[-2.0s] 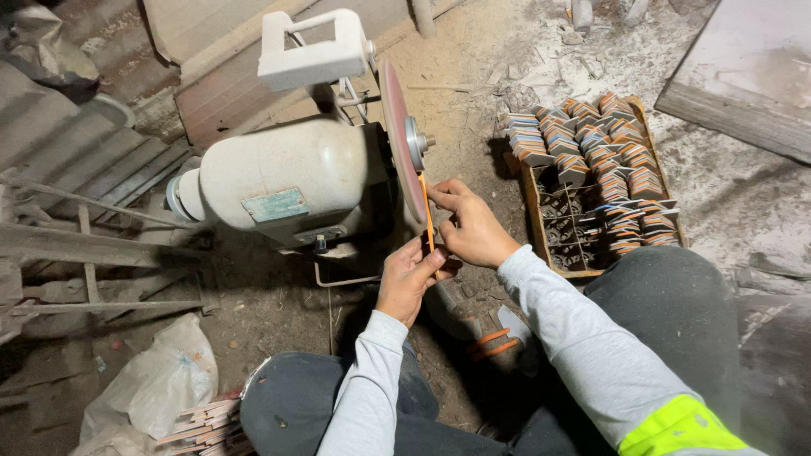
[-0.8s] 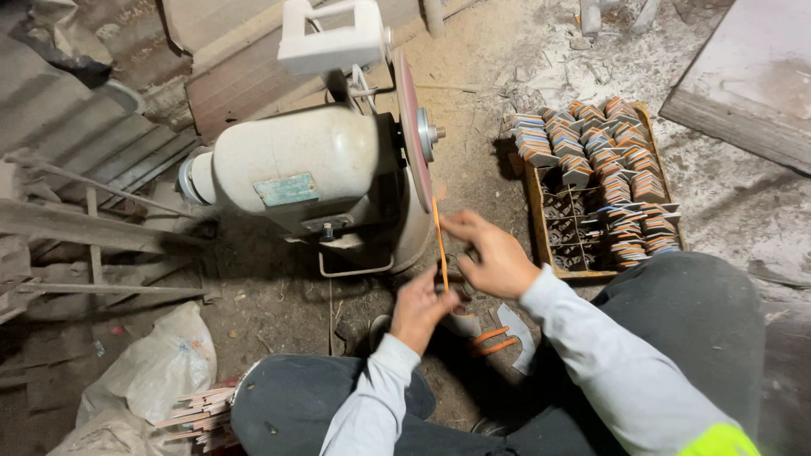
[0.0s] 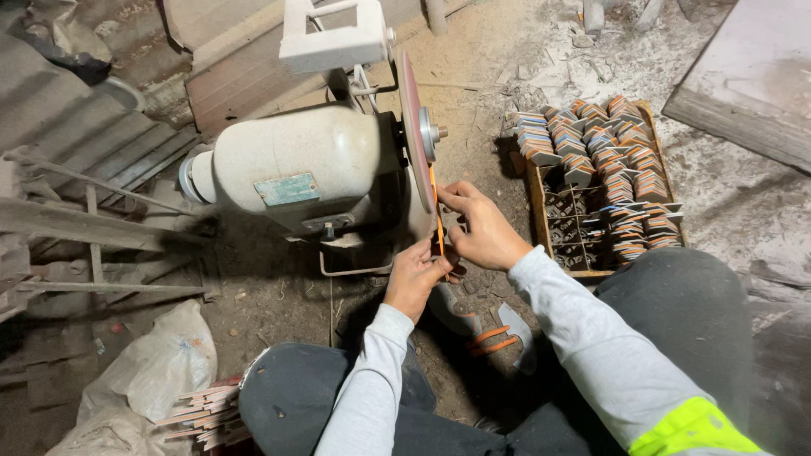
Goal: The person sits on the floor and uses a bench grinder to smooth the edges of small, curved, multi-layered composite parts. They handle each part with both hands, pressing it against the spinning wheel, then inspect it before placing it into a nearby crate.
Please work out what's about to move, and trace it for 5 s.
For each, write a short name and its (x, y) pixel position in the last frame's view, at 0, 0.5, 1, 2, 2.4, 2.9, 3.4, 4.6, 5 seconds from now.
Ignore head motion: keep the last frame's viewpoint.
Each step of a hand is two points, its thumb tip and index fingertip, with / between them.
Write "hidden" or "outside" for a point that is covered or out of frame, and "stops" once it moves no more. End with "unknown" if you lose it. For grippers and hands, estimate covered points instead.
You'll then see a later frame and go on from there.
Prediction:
orange curved plate: (437, 213) (463, 276) (468, 214) (434, 201) (438, 227) (455, 216) (437, 211) (452, 223) (435, 196)
left hand: (451, 261)/(453, 238) (435, 305)/(438, 257) (470, 300)/(446, 247) (441, 248)/(438, 235) (455, 290)/(440, 259) (456, 277)/(434, 242) (451, 278)/(440, 257) (455, 282)/(437, 249) (445, 233)/(442, 217)
right hand: (458, 227)/(437, 192) (486, 273)/(485, 277) (469, 248)/(478, 221) (450, 203)/(436, 175) (470, 257)/(447, 218) (467, 219)/(453, 207) (461, 227)/(438, 195) (467, 228)/(454, 215) (450, 201)/(435, 168)

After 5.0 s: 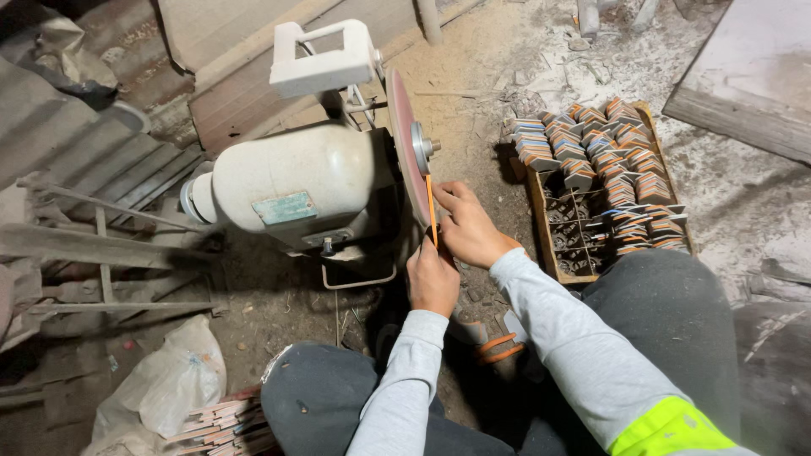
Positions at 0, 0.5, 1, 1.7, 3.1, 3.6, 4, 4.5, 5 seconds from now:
orange curved plate: (432, 212) (470, 273) (494, 316) (484, 304) (479, 268) (486, 261) (494, 283) (517, 318) (507, 319)
left hand: (443, 248)/(441, 231) (455, 336)/(445, 294) (442, 311)/(464, 308) (438, 307)/(448, 290) (458, 330)/(442, 288) (482, 323)/(465, 284) (426, 311)/(407, 277) (442, 321)/(429, 288) (442, 322)/(428, 289)
right hand: (448, 216)/(431, 183) (489, 291)/(472, 283) (502, 292)/(503, 303) (497, 293)/(494, 295) (491, 272)/(476, 263) (493, 249)/(490, 252) (504, 287)/(504, 279) (518, 330)/(532, 318) (512, 334)/(526, 312)

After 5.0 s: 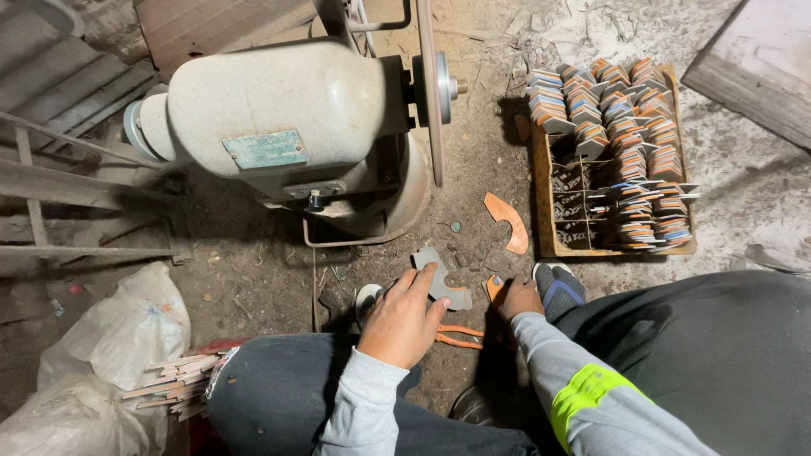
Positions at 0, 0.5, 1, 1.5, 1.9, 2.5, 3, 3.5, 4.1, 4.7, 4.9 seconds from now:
orange curved plate: (495, 290) (507, 311) stops
grey-white curved plate: (440, 279) (428, 273) (485, 310) (483, 227) (459, 190) (475, 230) (460, 172) (484, 226) (459, 168) (492, 273) (492, 263)
left hand: (446, 301)/(431, 263) (423, 297)/(405, 257) (456, 310)/(467, 287) (472, 278)/(475, 254) (452, 222)/(457, 230) (456, 277)/(438, 234) (450, 211)/(462, 203) (465, 274)/(443, 229) (448, 204)/(463, 203) (480, 302)/(447, 250) (485, 295)/(452, 225)
right hand: (499, 305)/(515, 283) (448, 300)/(448, 287) (517, 245)/(497, 226) (483, 197)/(486, 161) (464, 184)/(447, 143) (480, 222)/(464, 204) (462, 179)/(447, 132) (483, 223)/(470, 200) (459, 192)/(442, 134) (507, 248)/(504, 229) (501, 229)/(512, 213)

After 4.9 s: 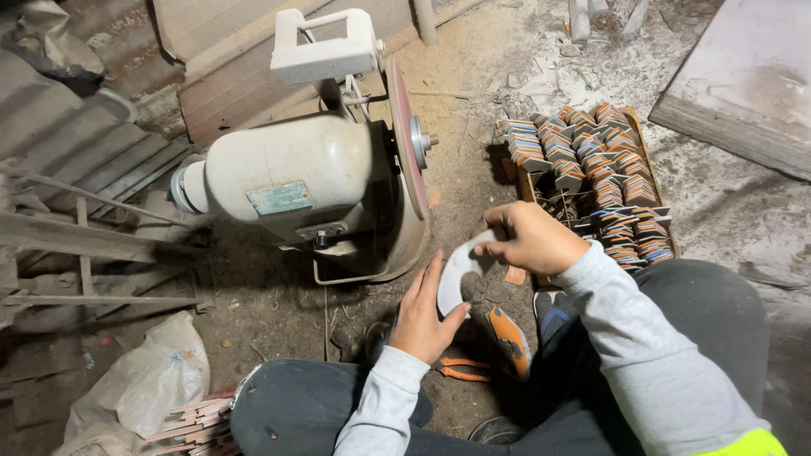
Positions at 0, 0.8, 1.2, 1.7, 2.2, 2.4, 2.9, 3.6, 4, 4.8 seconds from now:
grey-white curved plate: (457, 270) (433, 236) (442, 249) (446, 264) (439, 231) (432, 220) (452, 278) (457, 219) (447, 215) (452, 263)
left hand: (471, 309)/(436, 250) (446, 272)/(452, 255) (463, 297)/(440, 259) (462, 311)/(441, 270) (456, 279)/(447, 248) (437, 238)/(449, 227) (435, 320)/(426, 266) (475, 290)/(460, 256) (456, 269)/(458, 239) (457, 310)/(448, 278)
right hand: (479, 251)/(489, 237) (451, 245)/(433, 208) (469, 262)/(446, 226) (478, 274)/(448, 246) (465, 248)/(439, 219) (451, 224)/(430, 188) (492, 243)/(471, 245) (463, 238)/(473, 209) (452, 230)/(447, 211) (495, 286)/(465, 259)

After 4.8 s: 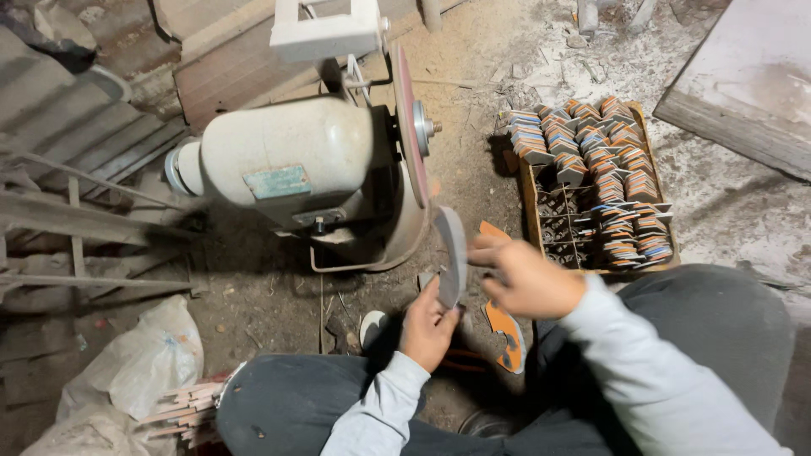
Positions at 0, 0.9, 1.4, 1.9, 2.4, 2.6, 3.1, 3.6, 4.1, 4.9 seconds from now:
orange curved plate: (508, 336) (508, 336) (470, 298) (394, 347) (362, 367) (355, 367) (370, 381) outside outside outside
grey-white curved plate: (451, 256) (498, 308) (481, 295) (437, 301) (418, 307) (418, 303) (429, 307) (451, 376) (446, 356) (437, 357)
grey-white curved plate: hidden hidden (484, 304) (431, 308) (412, 313) (412, 310) (424, 315) (452, 391) (434, 361) (428, 358)
left hand: (454, 303)/(447, 271) (445, 308)/(430, 275) (448, 301)/(432, 271) (411, 286)/(414, 266) (394, 287)/(402, 267) (397, 289)/(404, 265) (411, 293)/(410, 273) (459, 382)/(454, 366) (441, 376)/(427, 386) (426, 349)/(411, 361)
right hand: (494, 280)/(465, 252) (495, 332)/(516, 311) (479, 315)/(491, 299) (437, 333)/(454, 308) (436, 347)/(418, 304) (437, 342)/(422, 302) (444, 333)/(454, 321) (508, 370)/(474, 351) (476, 355)/(451, 337) (461, 359)/(437, 370)

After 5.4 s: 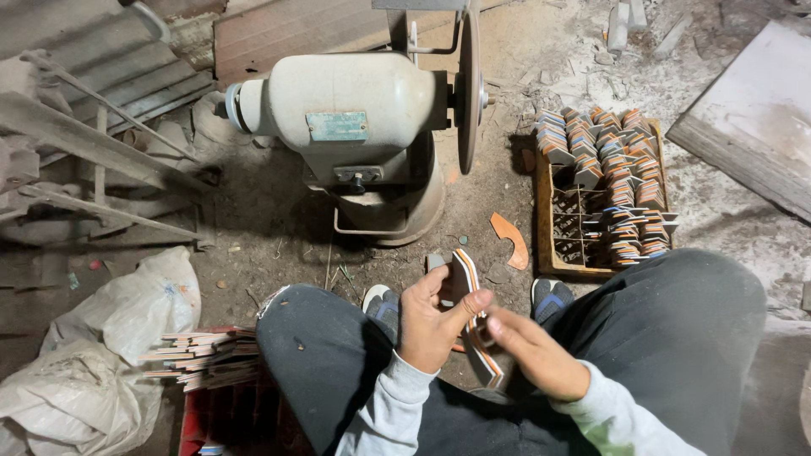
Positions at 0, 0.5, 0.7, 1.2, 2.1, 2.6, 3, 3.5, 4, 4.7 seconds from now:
orange curved plate: (475, 317) (443, 336) (450, 341) (461, 326) (454, 332) (459, 337) (463, 341) (465, 332) (459, 289) (457, 298)
grey-white curved plate: (480, 315) (497, 339) (492, 312) (480, 337) (478, 283) (451, 315) (453, 301) (469, 309) (463, 286) (462, 294)
grey-white curved plate: (470, 318) (437, 334) (445, 338) (457, 323) (447, 319) (438, 307) (442, 300) (458, 332) (455, 291) (453, 300)
left hand: (486, 297)/(478, 281) (456, 298)/(470, 293) (487, 326)/(484, 311) (476, 350)/(482, 319) (480, 300)/(474, 291) (450, 265)/(448, 268) (467, 270)/(442, 242) (439, 264)/(449, 254) (444, 267)/(440, 245) (437, 265)/(444, 251)
right hand: (493, 319)/(465, 315) (529, 289)/(523, 300) (537, 278)/(527, 284) (508, 326)/(528, 326) (474, 333)/(472, 321) (469, 364)/(468, 325) (463, 336)/(464, 344) (469, 338)/(452, 326) (485, 321)/(473, 286) (485, 339)/(473, 298)

